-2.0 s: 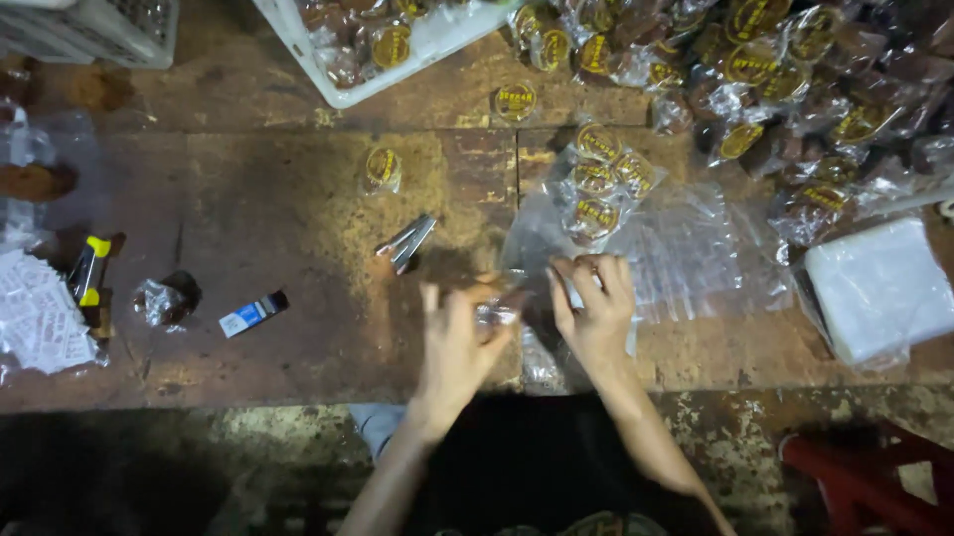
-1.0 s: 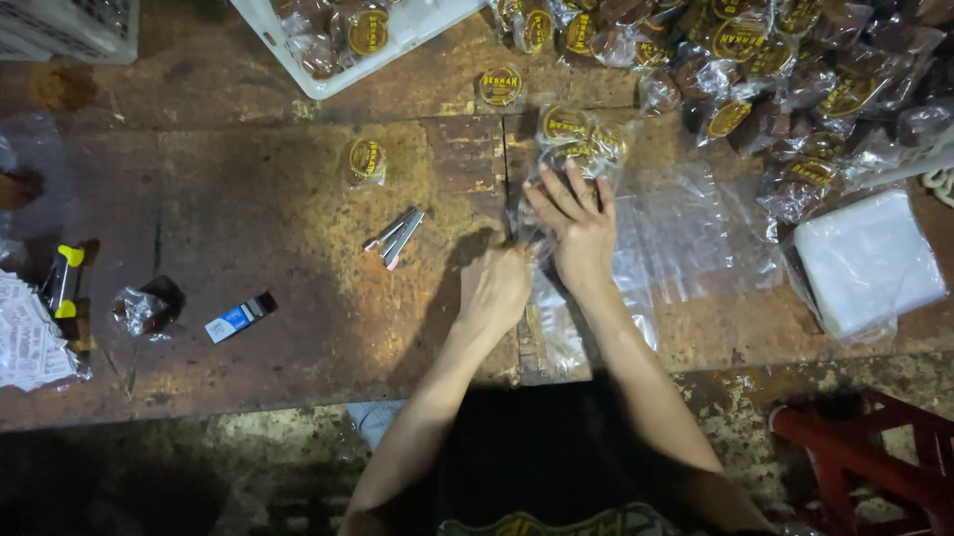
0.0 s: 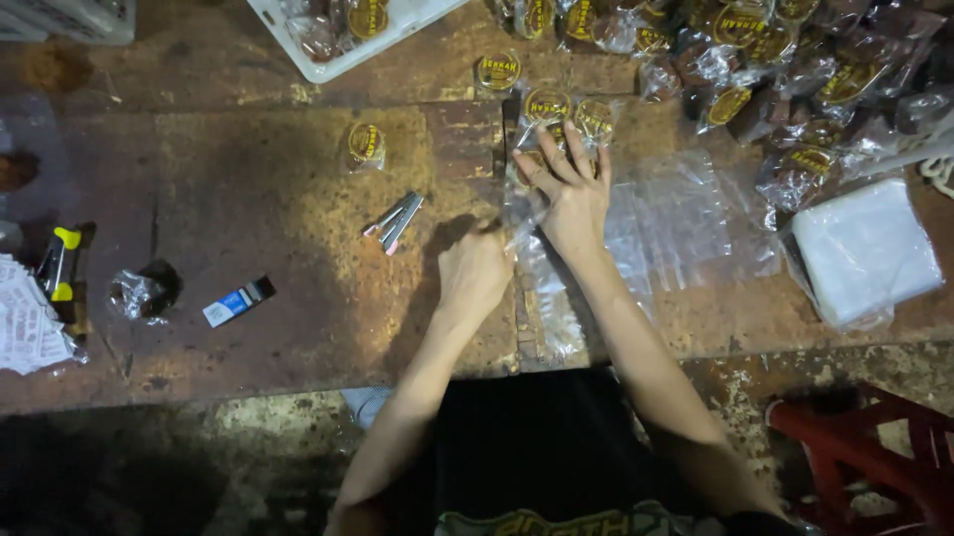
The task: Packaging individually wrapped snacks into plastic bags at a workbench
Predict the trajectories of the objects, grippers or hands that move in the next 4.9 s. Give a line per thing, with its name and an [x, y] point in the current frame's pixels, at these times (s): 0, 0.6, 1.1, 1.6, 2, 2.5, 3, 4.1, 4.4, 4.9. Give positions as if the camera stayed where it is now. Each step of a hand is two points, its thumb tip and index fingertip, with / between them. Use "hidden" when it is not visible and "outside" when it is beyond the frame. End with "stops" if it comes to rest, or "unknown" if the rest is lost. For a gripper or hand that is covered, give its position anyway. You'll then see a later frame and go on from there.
clear plastic bag of snacks: [558, 164] [556, 175] [554, 211] [566, 212] [532, 228] [548, 228] [552, 212] [559, 213] [561, 217] [562, 232]
left hand: [507, 249]/[502, 253] [497, 259]/[491, 250] [550, 260]/[536, 208] [514, 194]/[520, 205] [519, 196]/[516, 202] [530, 230]/[520, 231] [541, 207]/[530, 217] [540, 196]/[542, 195] [544, 192]/[543, 185] [527, 225]/[529, 219]
right hand: [533, 193]/[521, 151] [571, 254]/[566, 198] [588, 195]/[581, 198] [586, 211]/[598, 139] [543, 229]/[556, 228] [538, 208]/[556, 207] [534, 238]/[573, 200] [543, 213]/[568, 200] [561, 201]/[569, 219] [539, 232]/[579, 208]

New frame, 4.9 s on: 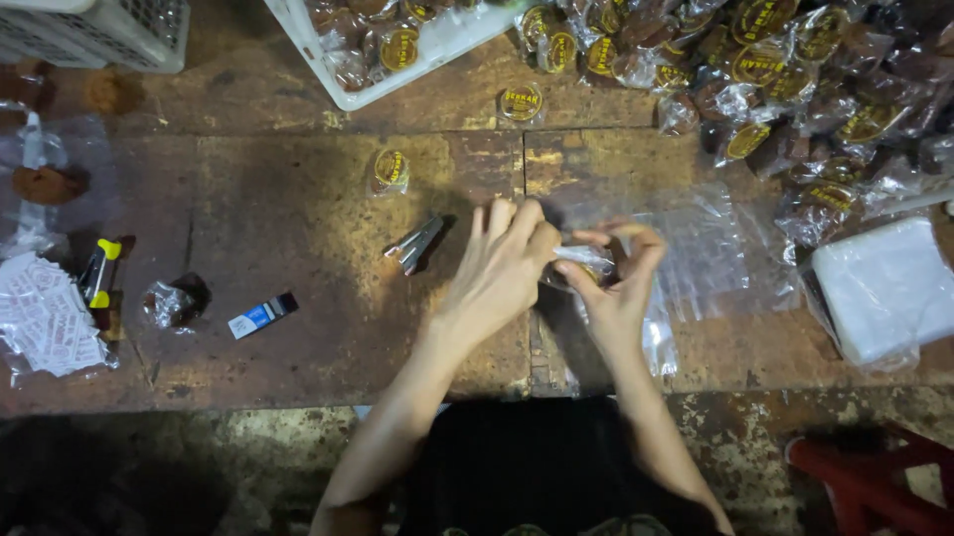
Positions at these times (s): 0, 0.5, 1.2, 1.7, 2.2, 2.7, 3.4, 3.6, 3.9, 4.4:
small metal stapler: [416, 243] [423, 241] [550, 240] [534, 234] [516, 219] [523, 219] [435, 253] [441, 238] [391, 231] [404, 235]
clear plastic bag of snacks: [578, 262] [550, 257] [576, 267] [578, 259] [561, 264] [554, 268] hidden hidden hidden hidden
left hand: [545, 254]/[547, 248] [450, 259]/[405, 240] [568, 237]/[555, 234] [558, 208]/[539, 234] [535, 205]/[532, 223] [548, 191]/[536, 216] [408, 215]/[427, 235] [439, 210]/[439, 235] [405, 226]/[380, 234] [416, 237]/[390, 242]
right hand: [556, 261]/[596, 240] [567, 260]/[577, 258] [564, 262]/[564, 259] [566, 262]/[576, 260] [558, 253]/[559, 251] [522, 280]/[557, 234] outside [927, 208]/[922, 214] [815, 296]/[860, 290] [856, 307]/[855, 295]

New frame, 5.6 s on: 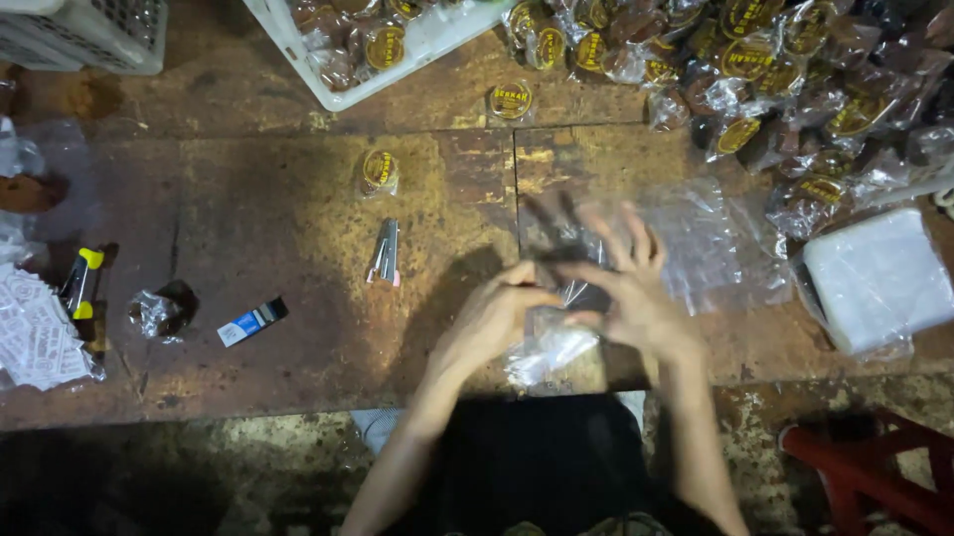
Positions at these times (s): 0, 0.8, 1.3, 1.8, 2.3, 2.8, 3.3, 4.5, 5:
clear plastic bag: [559, 320] [539, 266] [640, 239] [637, 240] [571, 245] [758, 238] [667, 238] [620, 227] [621, 207]
white plastic basket of snacks: [376, 40] [376, 40] [362, 33] [350, 62] [351, 79] stops
wrapped round snack with yellow label: [508, 100] [508, 100] [508, 100] [508, 100] [508, 100] [499, 213] [595, 222] [570, 263] [584, 250]
left hand: [526, 306]/[555, 304] [463, 211]/[472, 208] [293, 51]/[263, 25] [286, 89]/[252, 67] [553, 289]/[550, 282] [507, 232]/[511, 209] [593, 253]/[608, 236] [578, 292]/[572, 243] [578, 268]/[557, 246]
right hand: [559, 308]/[565, 262] [632, 262]/[623, 257] [720, 256]/[713, 265] [689, 256]/[683, 249] [573, 293]/[584, 295] [892, 296]/[896, 281] [673, 275]/[669, 270] [579, 269]/[574, 268] [584, 299]/[610, 296]

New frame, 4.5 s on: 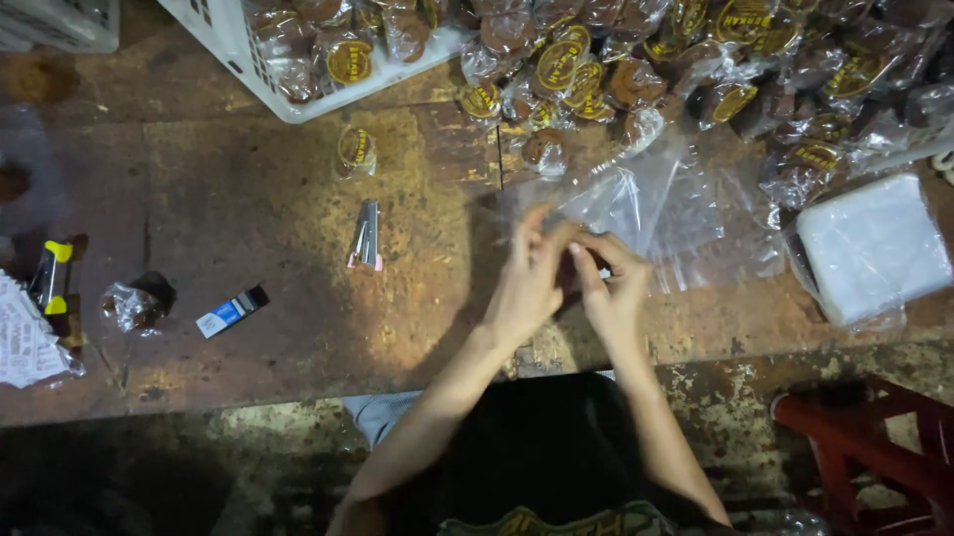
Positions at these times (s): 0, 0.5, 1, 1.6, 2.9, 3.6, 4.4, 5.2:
clear plastic bag: [611, 201] [614, 179] [641, 193] [636, 190] [631, 192] [633, 194] [543, 186] [561, 202]
wrapped round snack with yellow label: [558, 238] [573, 224] [611, 195] [613, 193] [613, 193] [613, 193] [539, 214] [542, 193]
wrapped round snack with yellow label: [355, 149] [355, 149] [355, 149] [355, 149] [566, 286] [595, 243] [574, 226] [583, 199]
left hand: [568, 269]/[561, 218] [567, 244]/[545, 221] [590, 242]/[615, 193] [514, 192]/[522, 171] [567, 304]/[568, 254] [598, 257]/[554, 183] [587, 254]/[533, 192] [572, 246]/[538, 184]
right hand: [568, 245]/[563, 244] [575, 276]/[601, 273] [610, 299]/[613, 298] [607, 296]/[610, 289] [592, 260]/[593, 261] [691, 194]/[655, 173] [587, 264]/[597, 251] [616, 259]/[602, 237]

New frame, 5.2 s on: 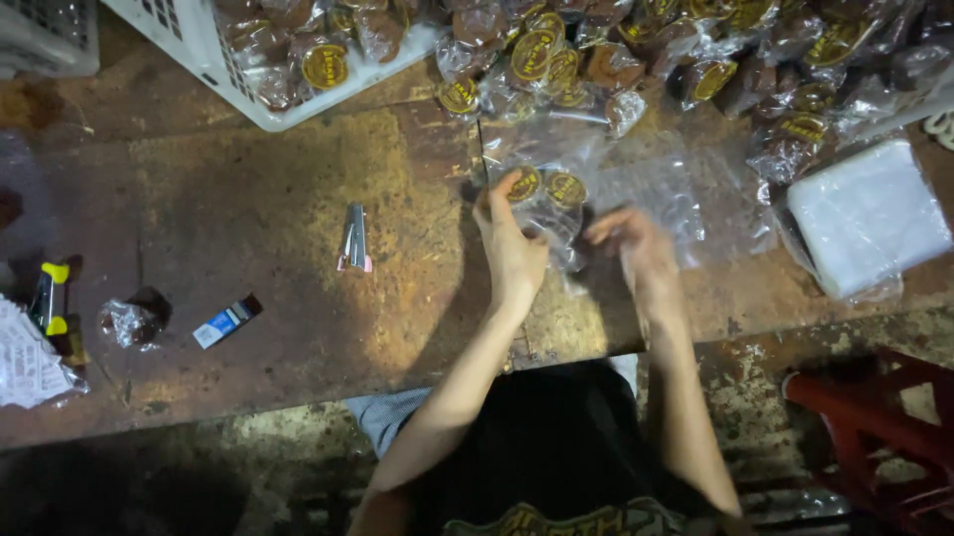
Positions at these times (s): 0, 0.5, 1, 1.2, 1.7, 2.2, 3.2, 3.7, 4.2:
clear plastic bag: [544, 194] [543, 184] [529, 166] [531, 162] [531, 173] [528, 185] [562, 194] [563, 198] [561, 224]
wrapped round snack with yellow label: [522, 185] [517, 175] [575, 146] stops
wrapped round snack with yellow label: [565, 189] [559, 183] [623, 157] stops
left hand: [558, 237]/[519, 176] [535, 223]/[513, 164] [502, 225]/[481, 196] [530, 266]/[539, 236] [531, 286]/[540, 252] [514, 290]/[511, 283] [580, 227]/[586, 206] [605, 223]/[607, 204] [569, 320]/[576, 310]
right hand: [601, 247]/[586, 226] [559, 188]/[571, 172] [534, 266]/[596, 200] [571, 236]/[577, 235] [559, 250]/[564, 262] [551, 259]/[563, 261] [580, 311]/[586, 310] [557, 334]/[561, 334] [567, 321]/[575, 335]

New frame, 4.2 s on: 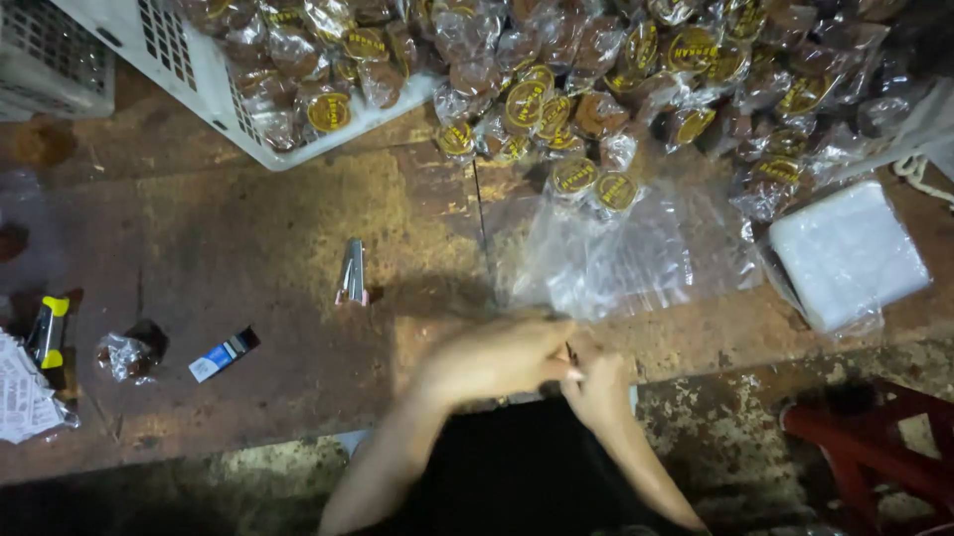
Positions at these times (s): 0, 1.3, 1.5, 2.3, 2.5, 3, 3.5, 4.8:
clear plastic bag: [574, 238] [574, 238] [574, 238] [574, 238] [574, 238] [574, 238] [574, 238] [544, 277]
large wrapped snack with yellow label: hidden hidden hidden [657, 149] [658, 162] [667, 200] hidden hidden
wrapped round snack with yellow label: hidden hidden hidden hidden hidden [479, 143] [406, 239] [386, 248]
wrapped round snack with yellow label: hidden hidden hidden hidden hidden [488, 196] [488, 196] [488, 173]
left hand: [560, 354]/[566, 344] [423, 185]/[420, 168] [480, 205]/[486, 169] [515, 153]/[514, 134] [536, 149]/[542, 128] [497, 158]/[491, 131] [439, 259]/[416, 226] [500, 197]/[494, 165]
right hand: [559, 354]/[567, 368] [600, 133]/[609, 119] [576, 140]/[594, 100] [691, 162]/[675, 143] [663, 178]/[673, 187] [672, 208]/[673, 200] [538, 357]/[583, 241] [550, 351]/[548, 331]

